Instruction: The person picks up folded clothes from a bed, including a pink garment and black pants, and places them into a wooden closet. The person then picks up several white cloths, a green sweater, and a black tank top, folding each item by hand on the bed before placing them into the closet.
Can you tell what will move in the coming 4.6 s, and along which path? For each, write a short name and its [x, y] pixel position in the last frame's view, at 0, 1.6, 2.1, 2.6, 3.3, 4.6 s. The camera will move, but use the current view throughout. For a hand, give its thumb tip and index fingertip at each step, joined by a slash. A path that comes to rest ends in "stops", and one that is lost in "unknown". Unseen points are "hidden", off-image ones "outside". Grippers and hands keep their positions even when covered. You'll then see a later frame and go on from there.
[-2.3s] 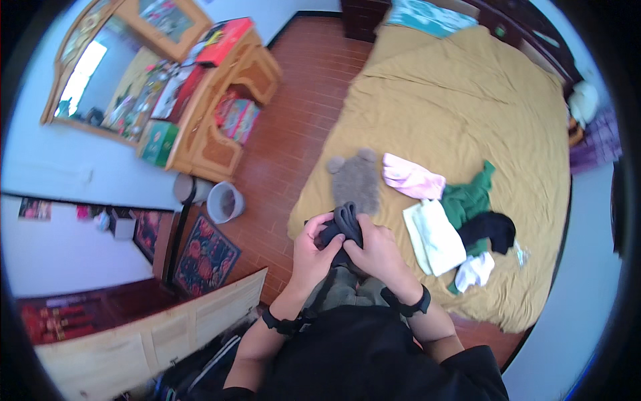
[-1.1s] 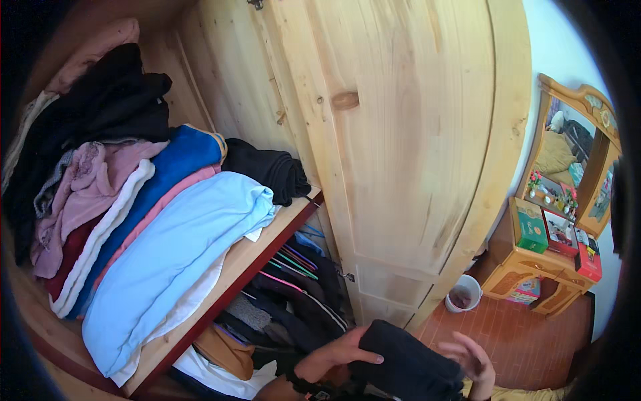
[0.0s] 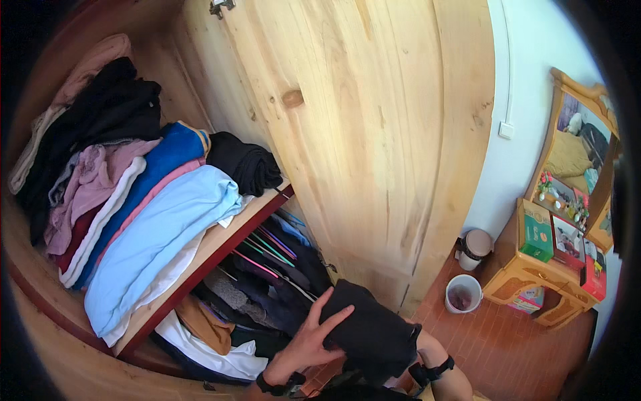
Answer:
dark gray folded pants: [369, 331] [235, 139] [229, 144] [224, 146] [227, 153] hidden
left hand: [348, 347]/[353, 305] [196, 108]/[190, 104] [208, 131]/[205, 129] [195, 125]/[201, 119] [213, 129]/[209, 129] [360, 331]/[365, 326]
right hand: [385, 335]/[374, 315] [248, 131]/[243, 114] [239, 135]/[242, 127] [233, 129]/[235, 124] [232, 134]/[225, 127] [392, 359]/[396, 356]

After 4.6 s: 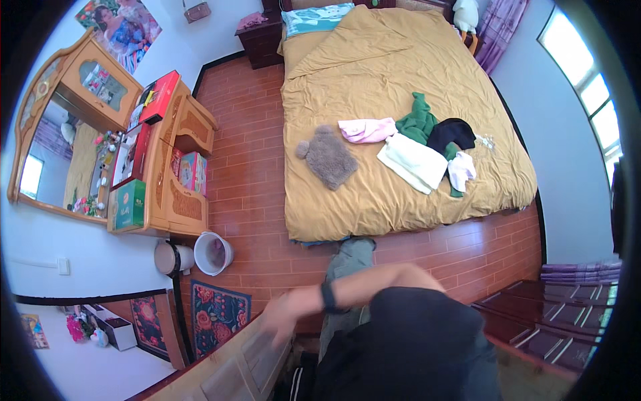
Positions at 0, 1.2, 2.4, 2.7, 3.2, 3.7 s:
black knit garment: [451, 133] [451, 133] [372, 88] [386, 62] [371, 43] [351, 11]
white towel with red tag: [414, 161] [382, 135] [433, 79] stops
white folded towel: [401, 170] [388, 127] hidden hidden hidden hidden
left hand: [281, 378]/[276, 370] [303, 271]/[296, 268] [321, 92]/[296, 73] [311, 53]/[301, 43] outside outside
right hand: [278, 348]/[276, 336] [378, 163]/[383, 159] [459, 26]/[444, 33] outside outside outside

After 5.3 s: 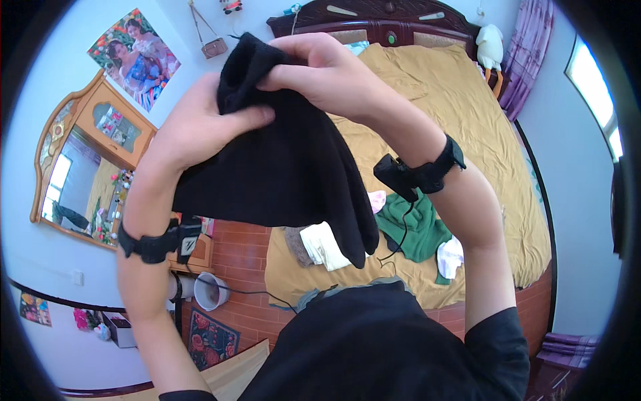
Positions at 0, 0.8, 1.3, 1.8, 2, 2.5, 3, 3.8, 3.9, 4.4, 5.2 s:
black knit garment: [280, 165] [145, 169] [211, 255] [255, 305] [229, 317] [237, 379] [226, 368] outside outside [96, 283] [218, 365]
right hand: [263, 82]/[248, 70] [310, 221]/[293, 205] [289, 219]/[288, 217] [235, 298]/[238, 277] [233, 332]/[222, 302] [222, 370]/[211, 364] [165, 387]/[160, 372] unknown

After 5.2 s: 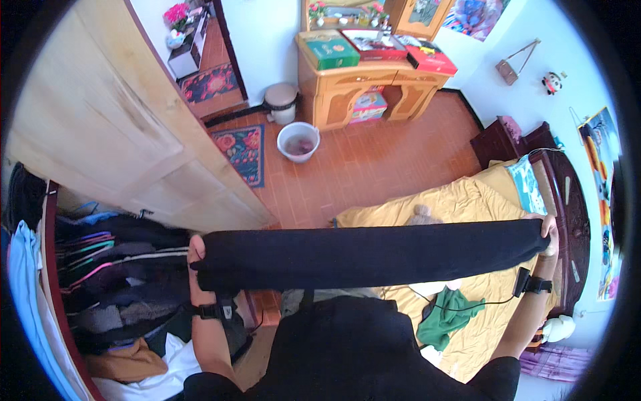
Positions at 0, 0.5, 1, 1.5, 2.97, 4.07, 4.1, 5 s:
black knit garment: [371, 255] [343, 297] [323, 298] [330, 268] [195, 247] hidden hidden [13, 203]
left hand: [206, 250]/[209, 253] [231, 306]/[218, 307] [218, 308]/[213, 277] [196, 261]/[190, 229] [155, 277]/[168, 249] unknown
right hand: [546, 225]/[542, 232] [479, 290]/[478, 295] [398, 332]/[396, 315] [461, 262]/[452, 247] [194, 227]/[175, 197] unknown

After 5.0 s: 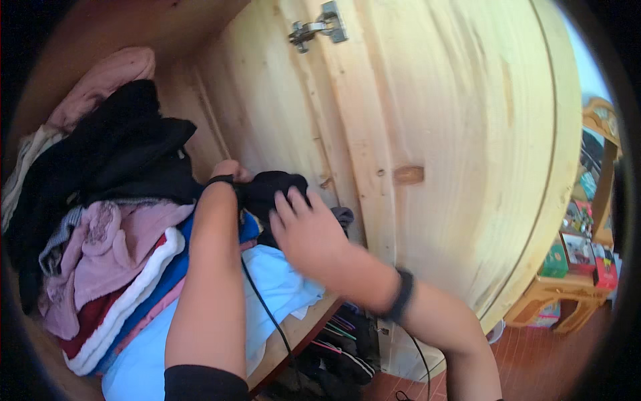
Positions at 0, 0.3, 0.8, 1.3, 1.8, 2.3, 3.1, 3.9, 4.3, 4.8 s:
left hand: [240, 173]/[236, 171] [251, 162]/[245, 162] [467, 388]/[475, 369] outside outside unknown
right hand: [288, 235]/[279, 207] outside/[417, 397] unknown

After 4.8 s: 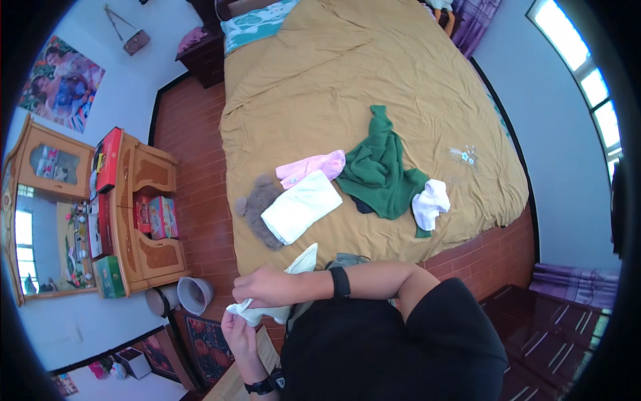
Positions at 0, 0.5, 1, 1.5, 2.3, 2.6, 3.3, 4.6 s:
white towel with red tag: [275, 296] [272, 258] [283, 282] [269, 237] [338, 216] [359, 233] [369, 278] [458, 170]
left hand: [242, 311]/[237, 299] [237, 282]/[235, 276] [248, 289]/[248, 286] [274, 263]/[254, 248] [312, 290]/[306, 287] [300, 311]/[288, 308] [301, 311]/[306, 302] [387, 227]/[380, 221]
right hand: [250, 305]/[244, 296] [273, 304]/[263, 302] [257, 288]/[247, 276] [230, 264]/[218, 250] [329, 200]/[327, 172] [396, 195]/[395, 179] [445, 262]/[443, 257] [473, 235]/[472, 233]

